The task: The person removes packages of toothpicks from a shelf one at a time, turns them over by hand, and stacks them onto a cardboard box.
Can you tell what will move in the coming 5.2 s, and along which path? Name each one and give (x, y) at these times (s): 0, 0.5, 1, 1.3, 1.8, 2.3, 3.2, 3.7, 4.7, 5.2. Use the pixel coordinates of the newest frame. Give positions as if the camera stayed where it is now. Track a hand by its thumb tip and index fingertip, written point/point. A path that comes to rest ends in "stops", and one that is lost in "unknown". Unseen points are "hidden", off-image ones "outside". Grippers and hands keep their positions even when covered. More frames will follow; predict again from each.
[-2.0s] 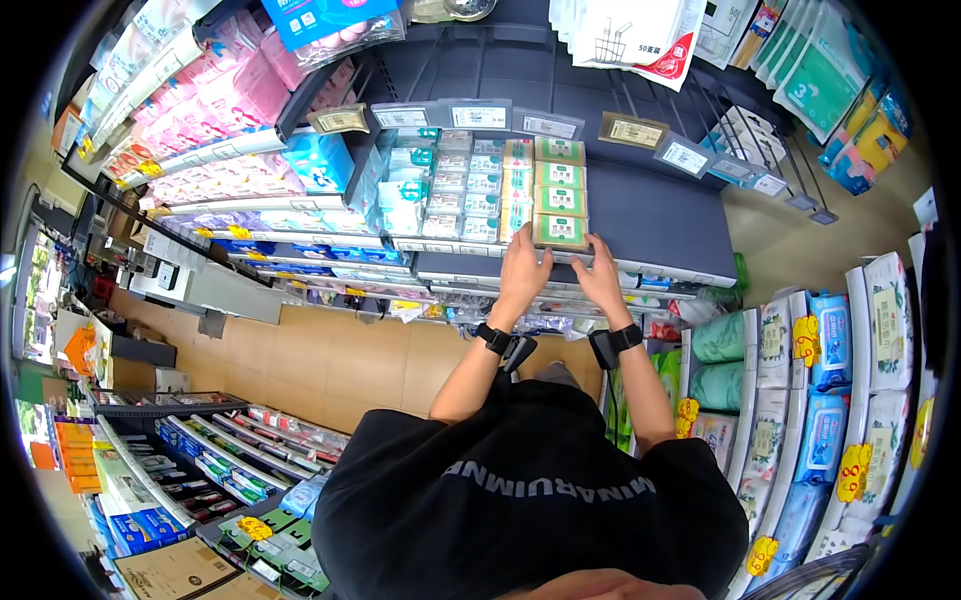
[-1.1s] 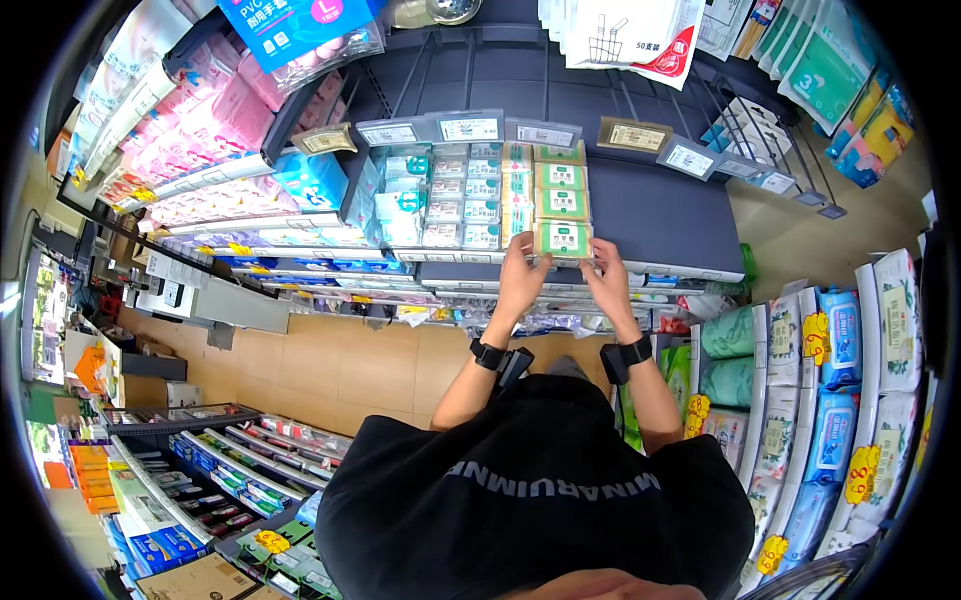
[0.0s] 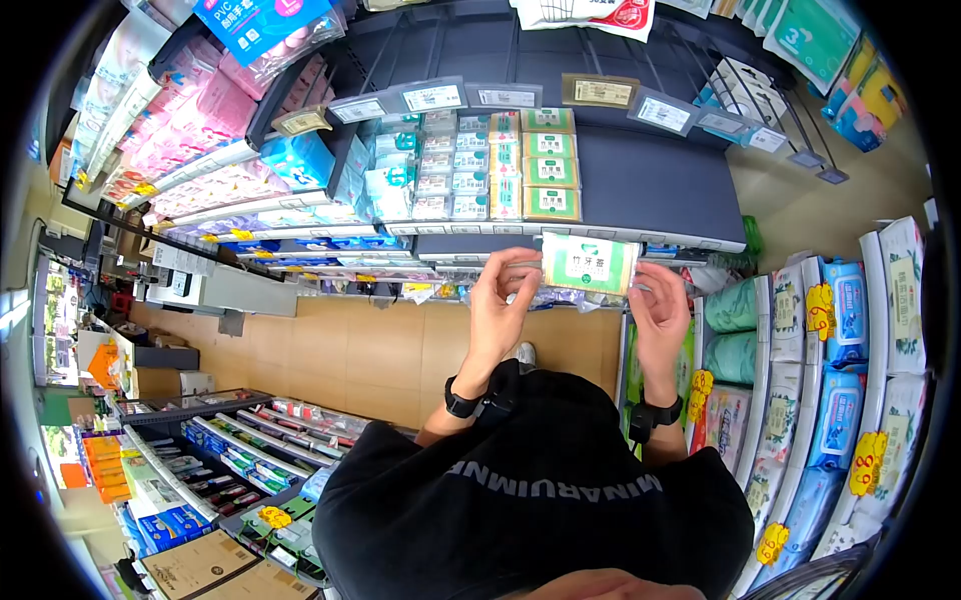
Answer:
green and white toothpick packet: (589, 264) (608, 328) (628, 382) (636, 397) (628, 407) (617, 416) (637, 391) (630, 397) (615, 401) (615, 401)
left hand: (537, 276)/(531, 254) (553, 334)/(544, 315) (577, 391)/(570, 372) (587, 403)/(582, 384) (598, 420)/(606, 376) (617, 433)/(624, 382) (600, 398)/(598, 368) (590, 397)/(592, 366) (579, 381)/(574, 399) (577, 381)/(570, 402)
right hand: (631, 292)/(644, 266) (651, 352)/(665, 325) (669, 401)/(684, 378) (674, 415)/(694, 392) (647, 428)/(657, 405) (620, 435)/(632, 406) (667, 414)/(678, 387) (662, 418)/(674, 391) (649, 429)/(660, 400) (647, 429)/(658, 400)

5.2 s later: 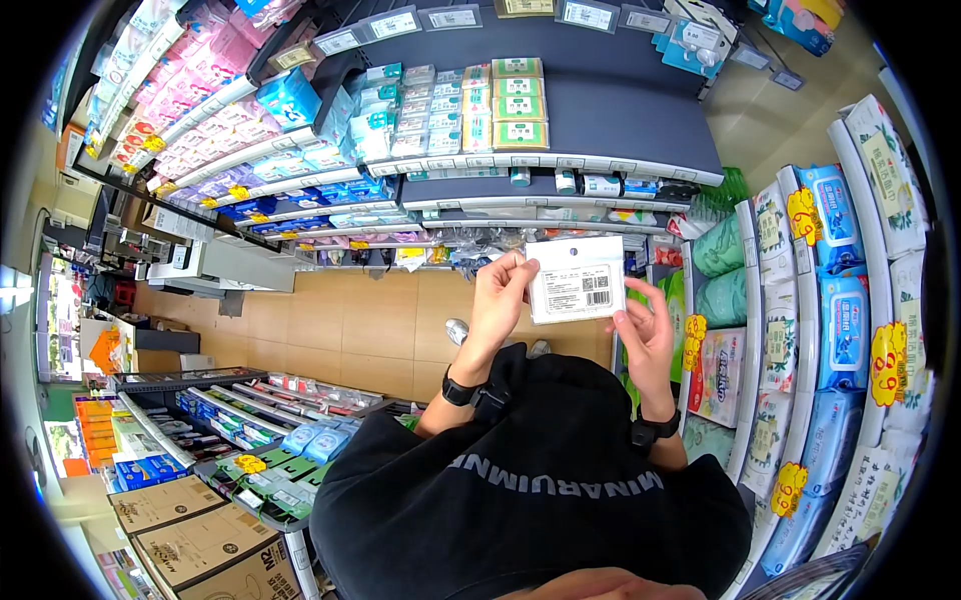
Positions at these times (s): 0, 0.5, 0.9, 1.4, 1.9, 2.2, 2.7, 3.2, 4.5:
green and white toothpick packet: (577, 280) (577, 282) (591, 304) (591, 355) (585, 292) (585, 281) (587, 282) (583, 283) (596, 294)
left hand: (534, 260)/(529, 284) (534, 260)/(531, 282) (541, 268)/(562, 297) (584, 318)/(579, 322) (547, 274)/(551, 275) (546, 278)/(545, 276) (548, 281)/(545, 280) (544, 278)/(541, 280) (557, 299)/(560, 280)
right hand: (617, 314)/(626, 280) (619, 311)/(626, 281) (635, 303)/(636, 286) (609, 317)/(606, 301) (624, 305)/(626, 278) (623, 307)/(628, 279) (626, 306)/(629, 283) (623, 306)/(626, 286) (635, 310)/(642, 286)

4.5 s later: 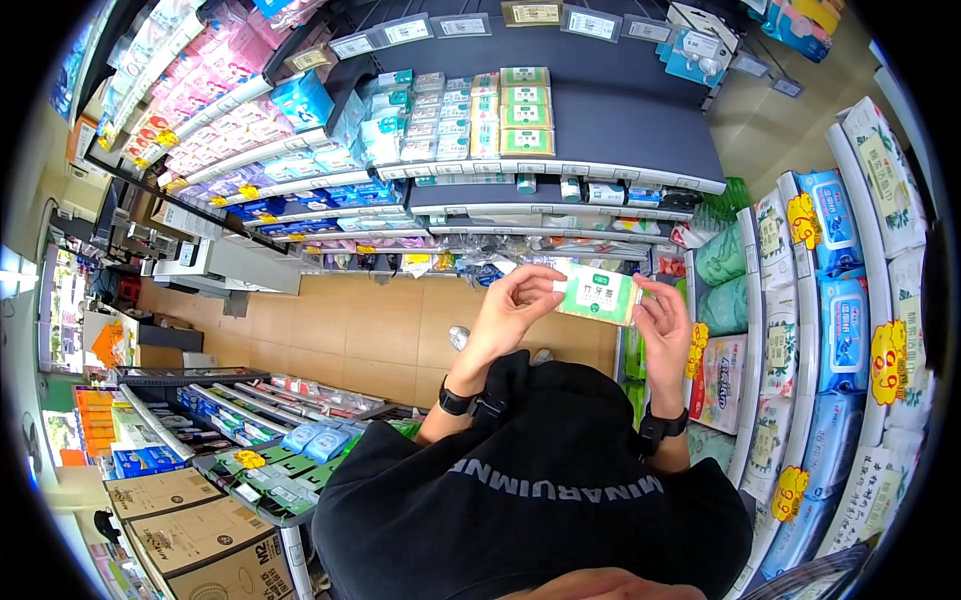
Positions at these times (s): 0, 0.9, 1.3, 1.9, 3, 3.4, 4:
green and white toothpick packet: (598, 294) (633, 365) (640, 464) (611, 593) outside outside outside
left hand: (560, 298)/(562, 279) (586, 338)/(586, 327) (593, 410)/(596, 399) (591, 533)/(598, 520) outside (714, 585)/(713, 580) (705, 588)/(721, 582)
right hand: (636, 309)/(642, 286) (666, 364)/(689, 344) (662, 445)/(683, 431) (626, 567)/(645, 561) outside outside outside

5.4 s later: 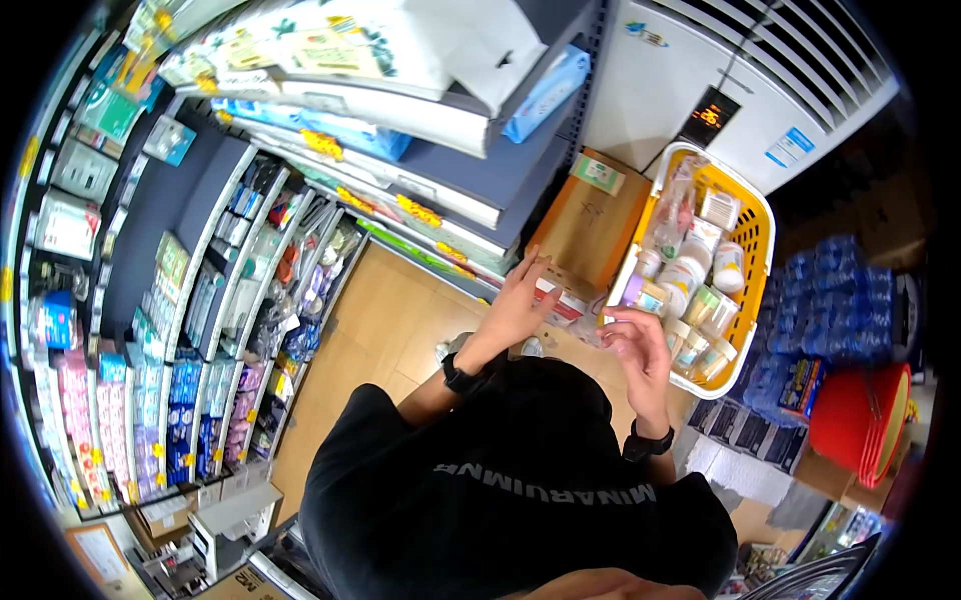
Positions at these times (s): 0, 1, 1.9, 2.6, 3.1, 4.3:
left hand: (556, 293)/(546, 258) (238, 435)/(228, 419) (199, 402)/(194, 391) (191, 317)/(188, 309) (180, 316)/(179, 312) (175, 282)/(171, 286)
right hand: (615, 340)/(617, 315) (263, 419)/(249, 403) (211, 367)/(203, 357) (211, 287)/(207, 279) (195, 279)/(192, 274) (183, 264)/(183, 252)

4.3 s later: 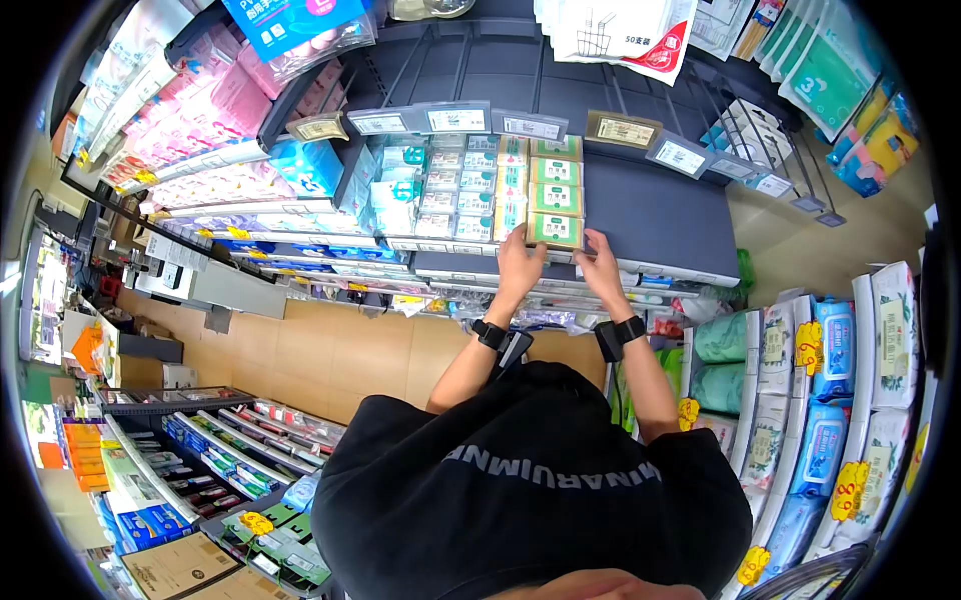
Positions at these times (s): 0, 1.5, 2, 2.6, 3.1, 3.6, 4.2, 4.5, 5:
green and white toothpick packet: (556, 229) (607, 306) (636, 414) (651, 488) (634, 493) (627, 505) (634, 495) (642, 484) (639, 488)
left hand: (540, 245)/(524, 225) (566, 321)/(561, 289) (589, 422)/(585, 397) (608, 489)/(607, 469) (605, 503)/(610, 473) (624, 528)/(630, 481) (624, 506)/(616, 464) (612, 495)/(610, 476) (606, 494)/(614, 471)
right hand: (576, 251)/(588, 231) (647, 330)/(653, 302) (672, 433)/(684, 412) (679, 501)/(697, 479) (651, 505)/(673, 481) (626, 515)/(642, 488) (640, 531)/(650, 507) (662, 506)/(669, 486) (663, 505)/(670, 486)

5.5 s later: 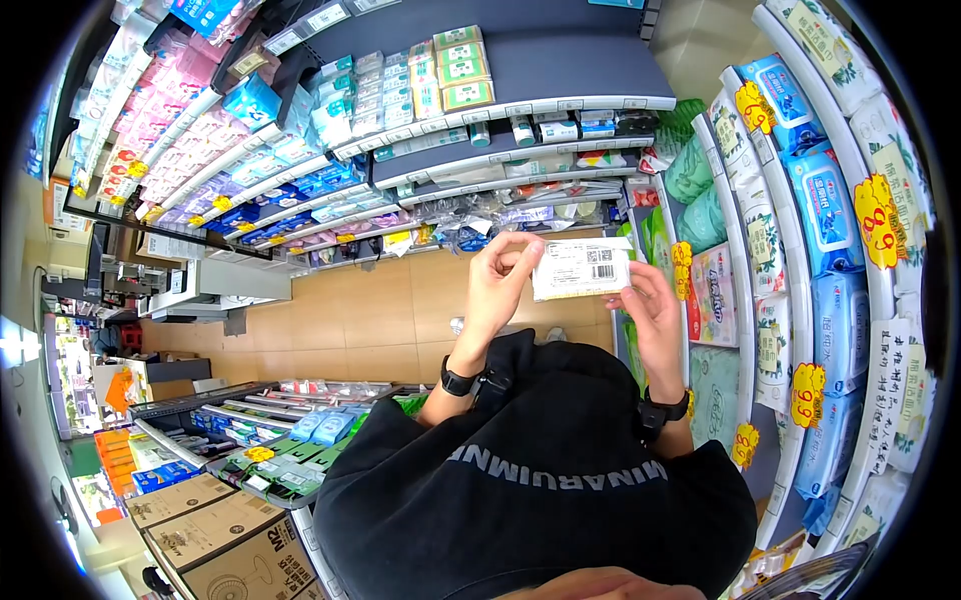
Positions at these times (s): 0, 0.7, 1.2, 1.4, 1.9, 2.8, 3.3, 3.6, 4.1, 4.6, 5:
green and white toothpick packet: (581, 267) (575, 260) (573, 263) (573, 264) (577, 273) (593, 332) (591, 282) (593, 281) (594, 280) (594, 281) (595, 290)
left hand: (538, 251)/(539, 242) (529, 234)/(526, 261) (528, 240)/(521, 266) (529, 242)/(521, 267) (525, 243)/(527, 269) (576, 308)/(575, 307) (551, 286)/(549, 277) (549, 286)/(549, 280) (552, 285)/(547, 276) (550, 286)/(548, 280) (547, 299)/(546, 290)
right hand: (625, 289)/(624, 264) (619, 292)/(619, 268) (617, 296)/(618, 272) (617, 299)/(618, 274) (622, 300)/(621, 277) (620, 297)/(605, 298) (631, 296)/(632, 272) (634, 293)/(634, 272) (638, 289)/(637, 269) (639, 290)/(638, 274) (643, 299)/(642, 285)

